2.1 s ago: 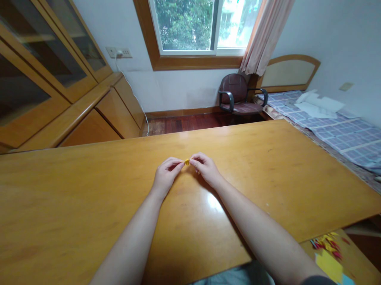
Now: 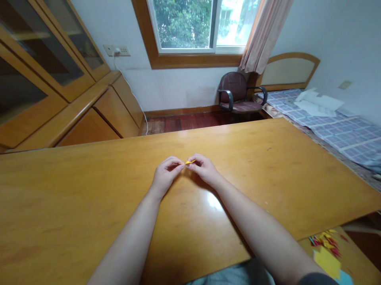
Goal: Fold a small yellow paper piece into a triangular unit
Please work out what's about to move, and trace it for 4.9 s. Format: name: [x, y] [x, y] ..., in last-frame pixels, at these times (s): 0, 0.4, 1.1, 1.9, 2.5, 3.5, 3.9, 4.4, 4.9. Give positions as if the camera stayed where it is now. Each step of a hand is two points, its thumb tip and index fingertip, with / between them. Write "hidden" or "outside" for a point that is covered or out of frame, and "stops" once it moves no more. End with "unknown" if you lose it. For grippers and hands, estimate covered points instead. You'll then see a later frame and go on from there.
right hand: [187, 166]/[188, 166] [186, 165]/[188, 165] [186, 162]/[187, 163] [186, 163]/[186, 164] [187, 164]/[188, 166] [190, 160]/[189, 166] [190, 159]/[187, 161] [186, 163]/[187, 165] [186, 163]/[187, 165]

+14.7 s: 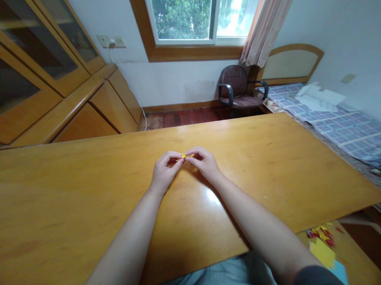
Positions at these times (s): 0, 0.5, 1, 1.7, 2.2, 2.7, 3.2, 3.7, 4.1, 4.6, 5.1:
left hand: [183, 161]/[182, 159] [184, 160]/[180, 156] [184, 158]/[179, 156] [184, 160]/[177, 155] [183, 160]/[174, 157] [184, 163]/[178, 158] [184, 160]/[181, 158] [182, 158]/[181, 158] [182, 160]/[184, 158] [184, 161]/[184, 163] [184, 160]/[184, 162]

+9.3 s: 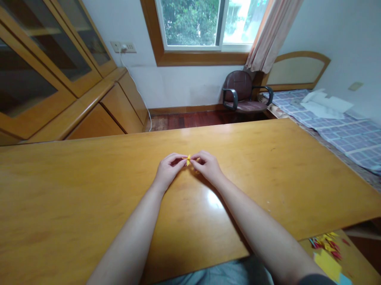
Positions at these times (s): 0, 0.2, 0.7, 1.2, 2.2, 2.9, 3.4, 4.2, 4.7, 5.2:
small yellow folded paper: [189, 160] [188, 160] [187, 159] [188, 161] [194, 153] [190, 158] [188, 160] stops
right hand: [191, 161]/[191, 162] [191, 162]/[190, 162] [191, 161]/[191, 158] [190, 161]/[190, 162] [197, 153]/[196, 154] [192, 158]/[192, 159] [191, 160]/[190, 161] stops

